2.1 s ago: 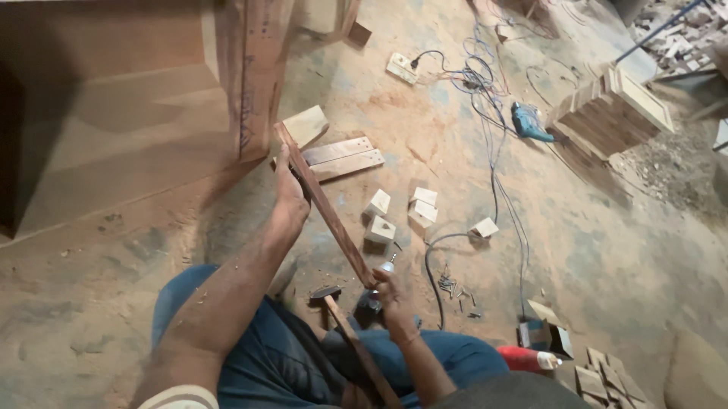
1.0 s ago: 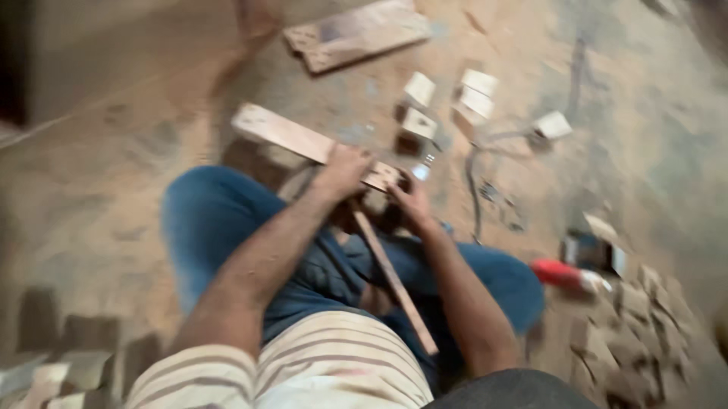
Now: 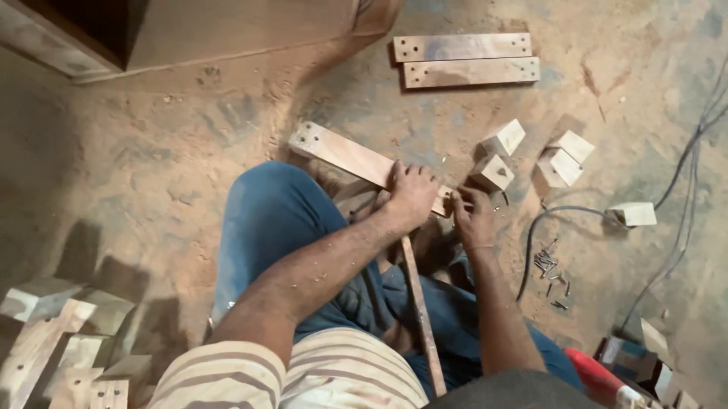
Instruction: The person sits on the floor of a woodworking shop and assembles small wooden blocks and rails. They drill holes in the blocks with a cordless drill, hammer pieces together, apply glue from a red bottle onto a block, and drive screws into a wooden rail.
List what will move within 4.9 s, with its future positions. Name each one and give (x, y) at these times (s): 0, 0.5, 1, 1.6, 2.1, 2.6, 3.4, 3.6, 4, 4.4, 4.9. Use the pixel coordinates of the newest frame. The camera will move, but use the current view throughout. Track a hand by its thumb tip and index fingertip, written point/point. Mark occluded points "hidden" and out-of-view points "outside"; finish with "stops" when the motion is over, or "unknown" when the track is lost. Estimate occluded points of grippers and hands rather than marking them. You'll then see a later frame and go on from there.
drilled wooden rail with end block: (373, 167) (372, 172) (371, 173) (363, 172) (369, 170) (376, 171) (376, 154) (375, 150) (383, 159) stops
small wooden block: (493, 174) (493, 174) (488, 171) (509, 218) (510, 242) (486, 233) (488, 231) (486, 232) (482, 227) (462, 219) (460, 216)
left hand: (425, 199)/(434, 181) (432, 198)/(437, 185) (429, 205)/(433, 192) (425, 201)/(433, 183) (428, 218)/(433, 183) (428, 196)/(433, 184) (414, 205)/(417, 200) (419, 189)/(419, 188) (476, 237)/(468, 215) (456, 237)/(462, 213) (455, 228)/(457, 205)
right hand: (457, 192)/(461, 189) (488, 178)/(496, 177) (479, 182)/(503, 156) (501, 223)/(506, 207) (527, 251)/(508, 224) (476, 244)/(481, 234) (491, 236)/(488, 221) (488, 237)/(487, 222) (465, 236)/(495, 220) (454, 242)/(469, 225) (452, 237)/(462, 219)

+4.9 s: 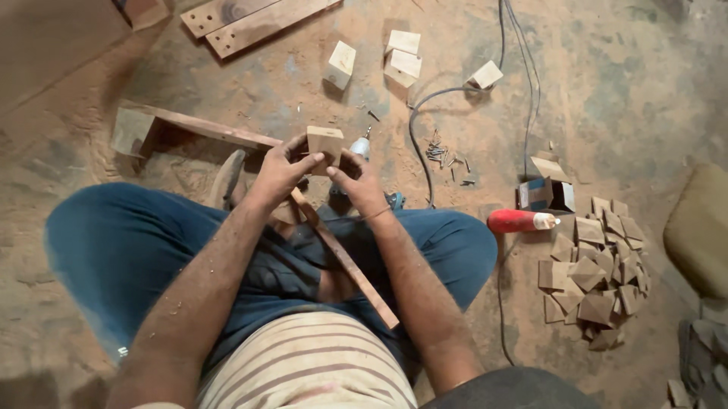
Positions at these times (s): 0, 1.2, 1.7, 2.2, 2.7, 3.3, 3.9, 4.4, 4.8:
small wooden block: (324, 147) (337, 157) (330, 161) (327, 172) (334, 169) (337, 164) (339, 161) (339, 164) (344, 166)
red glue bottle: (520, 222) (520, 222) (520, 222) (520, 222) (522, 226) (530, 59) (362, 113) (355, 121) (372, 109)
left hand: (319, 158)/(316, 138) (332, 171)/(331, 148) (337, 188)/(323, 143) (343, 199)/(328, 162) (346, 190)/(329, 152) (348, 188)/(333, 143) (350, 182)/(332, 134) (351, 184)/(334, 136) (354, 189)/(338, 137)
right hand: (331, 170)/(334, 150) (353, 150)/(353, 143) (415, 149)/(419, 141) (462, 190)/(476, 179) (501, 220)/(511, 211) (553, 64)/(561, 33) (381, 114)/(398, 73) (375, 120)/(394, 79) (393, 101)/(410, 71)

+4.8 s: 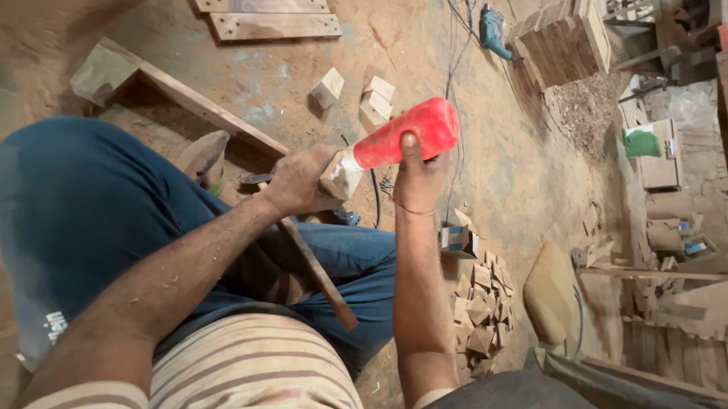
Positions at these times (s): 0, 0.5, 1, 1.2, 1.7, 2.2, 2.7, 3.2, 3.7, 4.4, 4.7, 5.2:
small wooden block: (340, 176) (340, 179) (337, 175) (338, 174) (337, 172) (338, 175) (338, 171) (340, 177) (333, 177) (319, 176) (306, 174) (317, 183)
red glue bottle: (404, 136) (411, 135) (420, 147) (421, 150) (416, 161) (408, 159) (411, 161) (415, 150) (414, 161) (467, 207) (443, 263) (433, 263)
left hand: (342, 198)/(343, 151) (341, 200)/(343, 152) (342, 195)/(341, 149) (341, 195)/(340, 147) (340, 195)/(339, 146) (340, 197)/(341, 150) (341, 194)/(341, 147) (341, 199)/(345, 153) (338, 197)/(338, 151) (324, 202)/(319, 163) (315, 194)/(308, 166) (321, 203)/(315, 170)
right hand: (413, 135)/(422, 118) (419, 133)/(429, 116) (427, 147)/(441, 130) (428, 151)/(442, 134) (423, 161)/(435, 141) (413, 163)/(426, 138) (419, 158)/(434, 137) (422, 150)/(440, 136) (421, 160)/(432, 146) (475, 195)/(458, 195) (431, 267)/(440, 252) (418, 253)/(420, 250)

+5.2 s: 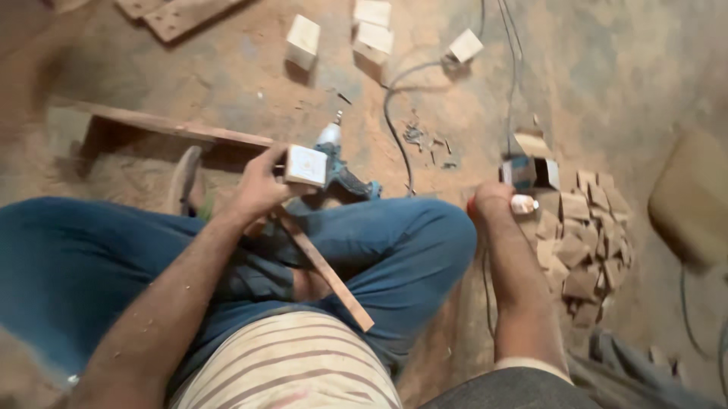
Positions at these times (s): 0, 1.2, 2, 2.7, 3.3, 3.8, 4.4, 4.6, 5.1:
small wooden block: (304, 167) (314, 176) (309, 172) (308, 165) (313, 184) (304, 171) (300, 165) (301, 164) (299, 177)
left hand: (312, 190)/(299, 152) (317, 208)/(314, 152) (313, 204)/(315, 148) (309, 202)/(308, 143) (315, 216)/(314, 151) (310, 203)/(297, 138) (309, 197)/(292, 132) (309, 197)/(292, 133) (316, 207)/(300, 147)
right hand: (476, 198)/(480, 193) (305, 228)/(307, 158) (316, 246)/(312, 175) (324, 258)/(318, 186) (315, 197)/(321, 132) (324, 200)/(341, 141) (330, 207)/(329, 150) (336, 206)/(337, 147) (306, 206)/(299, 151)

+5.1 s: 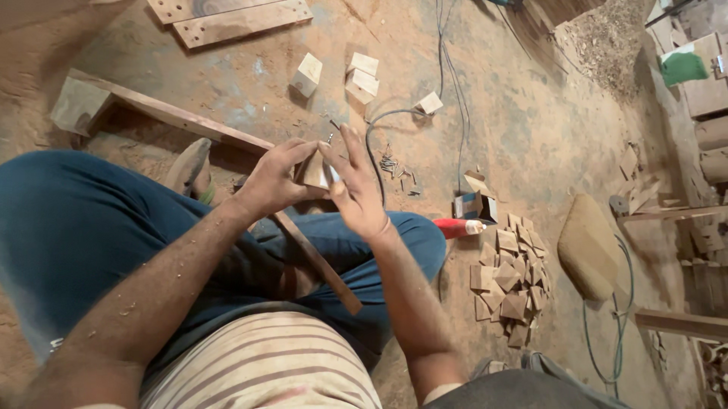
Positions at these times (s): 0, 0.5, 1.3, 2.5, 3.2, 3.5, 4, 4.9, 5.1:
drilled wooden rail with end block: (188, 119) (188, 119) (188, 119) (188, 119) (173, 114) (185, 101) (187, 101) (213, 124) (217, 125)
small wooden block: (317, 170) (320, 179) (324, 169) (324, 143) (316, 147) (317, 147) (299, 163) (286, 160) (286, 160)
left hand: (328, 197)/(322, 146) (326, 207)/(328, 160) (320, 196)/(322, 148) (322, 160)/(314, 134) (250, 142)/(251, 136) (258, 120)/(266, 108) (284, 138)/(263, 111) (288, 168)/(288, 129) (288, 169)/(289, 128)
right hand: (336, 184)/(326, 146) (338, 183)/(320, 150) (375, 201)/(347, 164) (321, 169)/(332, 145) (316, 160)/(323, 146) (317, 165)/(323, 152) (305, 175)/(307, 154) (281, 175)/(287, 147) (282, 174)/(288, 146)

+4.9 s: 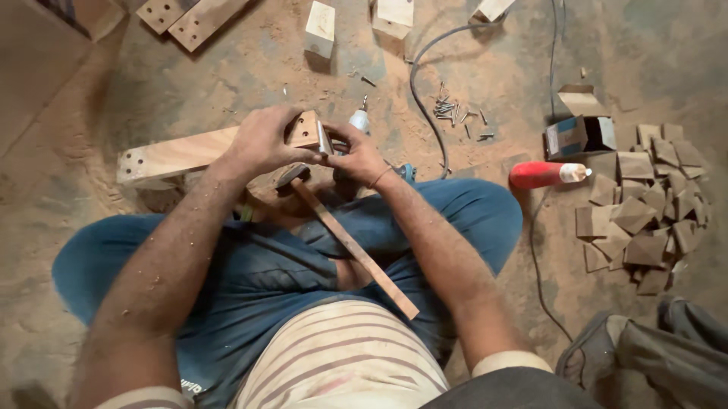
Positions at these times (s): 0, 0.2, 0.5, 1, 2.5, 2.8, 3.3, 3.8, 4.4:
drilled wooden rail with end block: (216, 148) (219, 147) (220, 148) (221, 149) (223, 150) (208, 142) stops
small wooden block: (322, 141) (322, 140) (323, 141) (323, 140) (324, 144) (298, 155) (290, 158) stops
left hand: (317, 161)/(307, 113) (318, 162)/(308, 111) (317, 161)/(308, 112) (318, 161)/(307, 112) (317, 160)/(308, 117) (297, 153)/(293, 115) (288, 156)/(287, 118) (288, 149)/(287, 113) (292, 151)/(287, 116)
right hand: (320, 161)/(320, 125) (321, 159)/(321, 124) (321, 158)/(320, 123) (319, 159)/(321, 121) (324, 159)/(323, 122) (327, 156)/(333, 125) (308, 147)/(311, 129) (295, 151)/(298, 133) (295, 152)/(297, 140)

